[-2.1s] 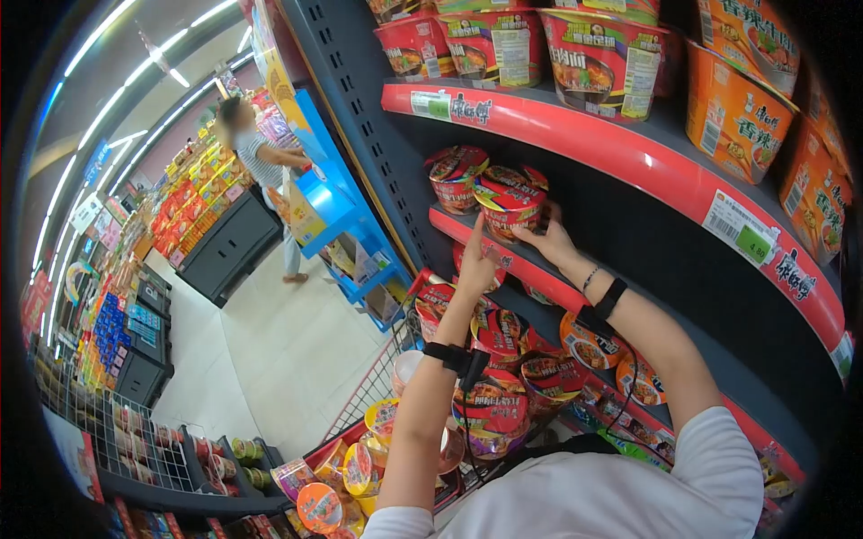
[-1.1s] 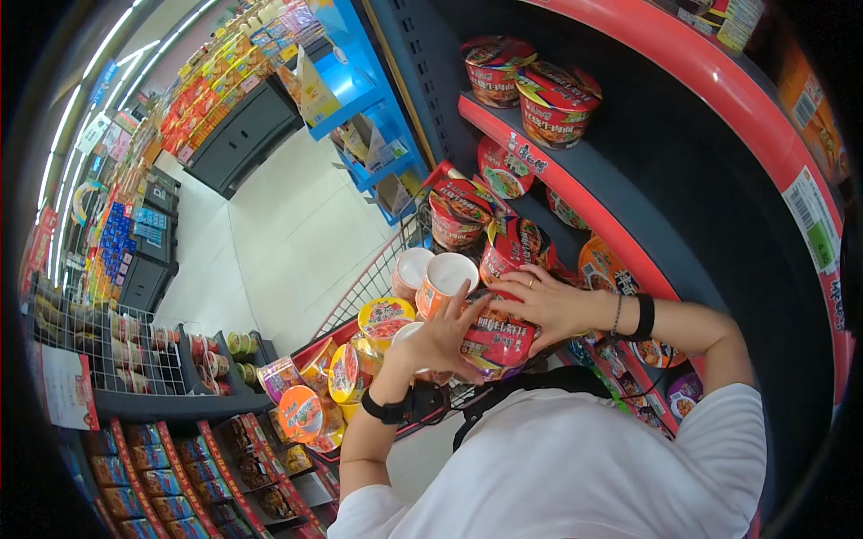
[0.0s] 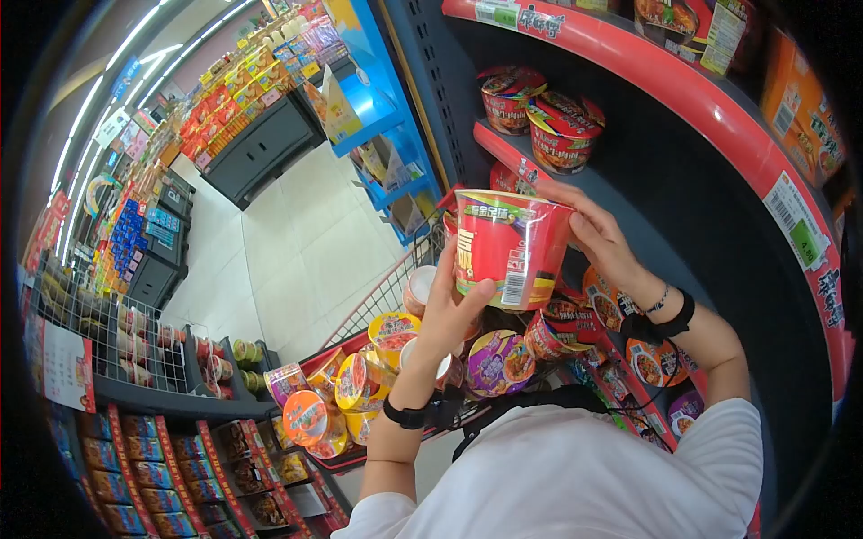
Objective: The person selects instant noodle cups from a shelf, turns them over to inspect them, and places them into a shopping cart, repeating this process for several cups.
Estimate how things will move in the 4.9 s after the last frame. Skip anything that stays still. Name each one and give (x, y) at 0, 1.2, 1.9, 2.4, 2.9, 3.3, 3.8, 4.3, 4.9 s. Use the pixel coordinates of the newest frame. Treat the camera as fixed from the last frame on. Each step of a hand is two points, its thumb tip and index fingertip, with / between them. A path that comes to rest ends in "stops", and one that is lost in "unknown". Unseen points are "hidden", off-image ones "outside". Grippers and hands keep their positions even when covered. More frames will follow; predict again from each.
red instant noodle cup: (510, 251) (534, 147) (502, 56) stops
red instant noodle cup: (521, 263) (521, 263) (521, 263) (521, 263) (519, 272) (513, 266) (579, 111) (567, 85) (567, 90)
left hand: (497, 281)/(466, 234) (552, 218)/(476, 157) (555, 174)/(553, 133) (549, 179)/(542, 130) (521, 289)/(518, 241) (505, 243)/(493, 234) (544, 167)/(525, 121) (558, 171)/(556, 131) (532, 355)/(542, 284)
right hand: (569, 216)/(546, 186) (574, 174)/(580, 112) (504, 64)/(529, 44) (532, 71)/(547, 47) (553, 306)/(549, 259) (534, 271)/(535, 224) (597, 162)/(618, 94) (572, 107)/(601, 62) (583, 368)/(558, 301)

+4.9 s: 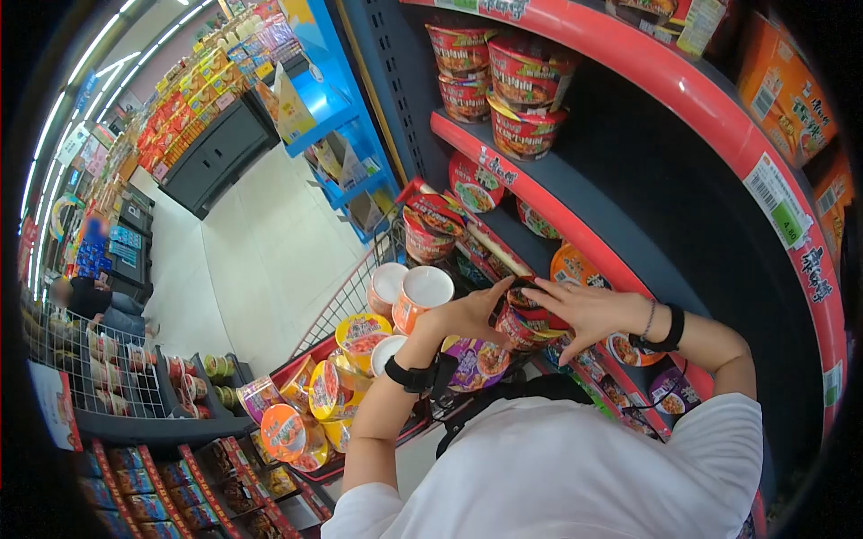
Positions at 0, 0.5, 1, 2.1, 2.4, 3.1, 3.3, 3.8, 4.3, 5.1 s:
red instant noodle cup: (533, 315) (523, 305) (532, 241) (594, 166) stops
purple instant noodle cup: (476, 360) (476, 360) (476, 360) (476, 360) (476, 360) (489, 336) (497, 315) (510, 287) (485, 344) (464, 351)
left hand: (507, 349)/(510, 275) (513, 328)/(490, 257) (543, 288)/(490, 210) (554, 233)/(531, 185) (490, 365)/(490, 304) (491, 353)/(471, 304) (466, 316)/(443, 280) (496, 320)/(467, 281) (478, 378)/(460, 325) (465, 345)/(448, 315)
right hand: (562, 358)/(530, 292) (538, 309)/(523, 279) (560, 271)/(567, 188) (627, 197)/(664, 150) (520, 348)/(506, 304) (504, 362)/(491, 303) (524, 321)/(510, 283) (562, 277)/(533, 255) (511, 365)/(496, 315) (447, 222)/(446, 205)

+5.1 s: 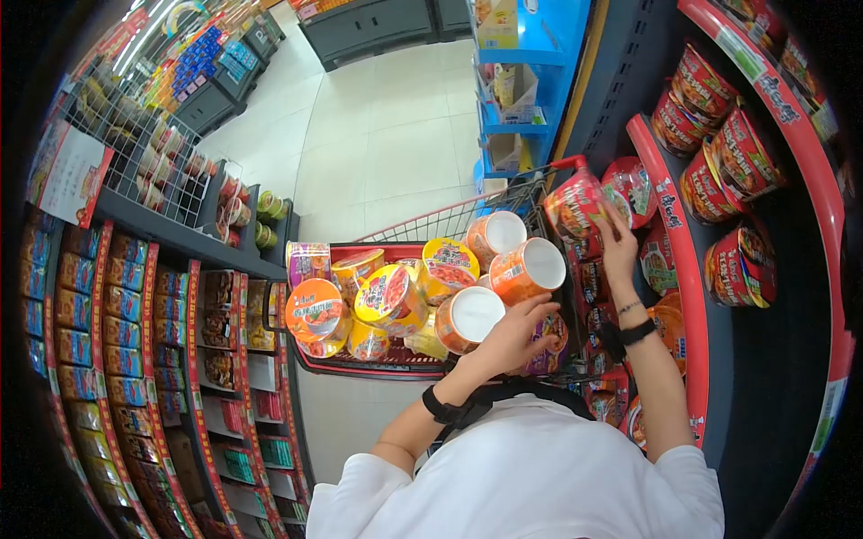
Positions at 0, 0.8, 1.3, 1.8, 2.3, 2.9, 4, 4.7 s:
red instant noodle cup: (583, 208) (653, 295) (696, 311) (791, 300) (783, 260) stops
left hand: (554, 340)/(557, 304) (626, 327)/(611, 267) (654, 341)/(655, 275) (736, 316)/(766, 282) (732, 307)/(763, 258) (683, 285)/(695, 235) (496, 355)/(472, 318) (478, 342)/(471, 285)
right hand: (599, 220)/(605, 204) (688, 325)/(694, 291) (716, 343)/(723, 301) (767, 311)/(814, 328) (766, 278)/(811, 284) (748, 339)/(786, 344) (526, 377)/(544, 329) (509, 388)/(553, 367)

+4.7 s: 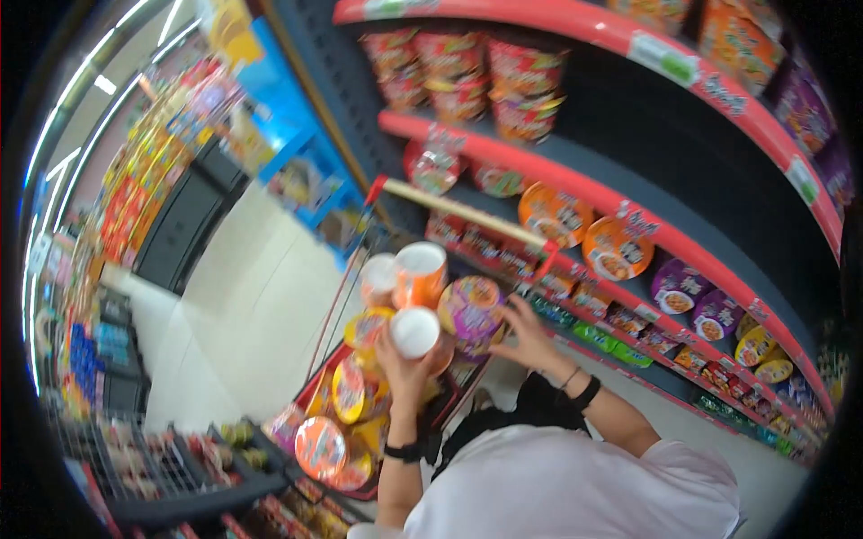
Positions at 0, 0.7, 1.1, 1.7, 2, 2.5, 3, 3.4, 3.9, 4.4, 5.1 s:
orange instant noodle cup: (419, 338) (436, 347) (468, 347) (570, 285) (624, 240) (652, 142) (605, 136) (599, 131) (597, 131) (595, 137) (595, 137)
orange instant noodle cup: (419, 275) (419, 275) (419, 275) (419, 275) (419, 275) (419, 275) (419, 275) (419, 275) (419, 275) (417, 279) (405, 260)
left hand: (435, 348)/(387, 320) (467, 384)/(380, 353) (499, 393)/(409, 359) (562, 356)/(507, 287) (625, 303)/(564, 230) (642, 195)/(604, 137) (608, 179)/(569, 134) (601, 176)/(561, 131) (600, 179)/(560, 138) (473, 248)/(439, 232) (412, 271)/(349, 273)
right hand: (490, 351)/(498, 306) (500, 319)/(464, 323) (528, 320)/(492, 318) (620, 296)/(596, 283) (667, 272)/(664, 225) (651, 187)/(687, 144) (610, 167)/(636, 129) (611, 169)/(630, 130) (609, 173)/(624, 136) (653, 162)/(667, 139) (517, 281)/(511, 266)

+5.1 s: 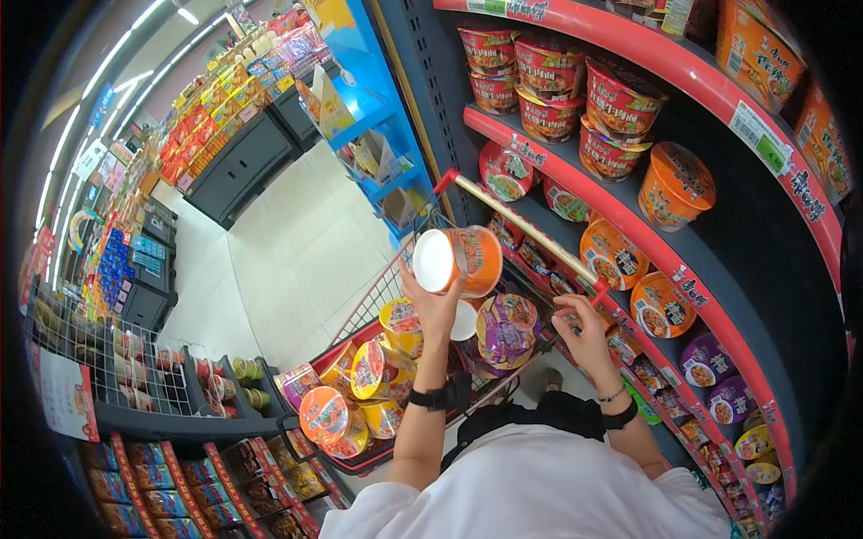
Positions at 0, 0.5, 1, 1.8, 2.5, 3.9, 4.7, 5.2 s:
orange instant noodle cup: (457, 261) (575, 247) (699, 220) (696, 157) stops
orange instant noodle cup: (325, 415) (325, 415) (325, 415) (325, 415) (325, 415) (368, 388) (751, 262) (735, 244)
left hand: (461, 277)/(399, 261) (583, 315)/(514, 248) (660, 273)/(652, 208) (680, 191)/(660, 140) (479, 308)/(458, 290) (360, 397)/(326, 379) (729, 305)/(719, 240) (722, 272)/(709, 225)
right hand: (558, 317)/(557, 300) (618, 272)/(625, 228) (696, 282)/(734, 217) (709, 179)/(724, 154) (490, 323)/(485, 300) (399, 403)/(380, 341) (730, 308)/(765, 278) (727, 281)/(750, 258)

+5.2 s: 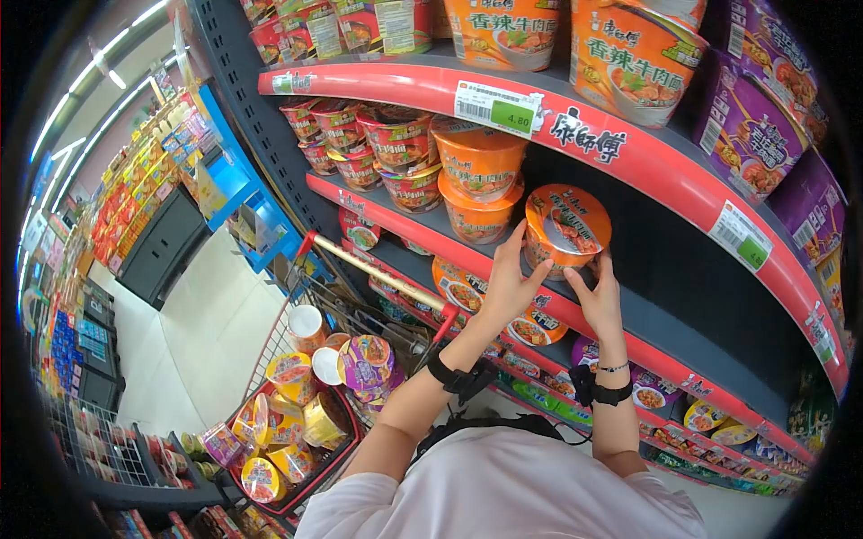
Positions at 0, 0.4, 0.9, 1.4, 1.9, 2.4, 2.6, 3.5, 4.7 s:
purple instant noodle cup: (367, 364) (367, 364) (367, 364) (361, 360) (362, 360) (357, 368) (357, 368) (357, 368) (339, 372)
orange instant noodle cup: (330, 361) (330, 361) (330, 361) (333, 355) (303, 333) (331, 313) (377, 303) (571, 195) (544, 206)
left hand: (550, 265)/(521, 222) (534, 278)/(513, 236) (369, 312)/(351, 295) (342, 367)/(325, 338) (304, 346)/(286, 341) (313, 336)/(330, 314) (367, 341)/(362, 313) (552, 232)/(519, 189) (338, 356)/(325, 345)
right hand: (566, 272)/(598, 238) (565, 272)/(596, 242) (384, 323)/(381, 309) (356, 387)/(345, 354) (361, 386)/(354, 354) (367, 317)/(375, 284) (415, 312)/(428, 275) (594, 218)/(617, 189) (347, 358)/(345, 340)

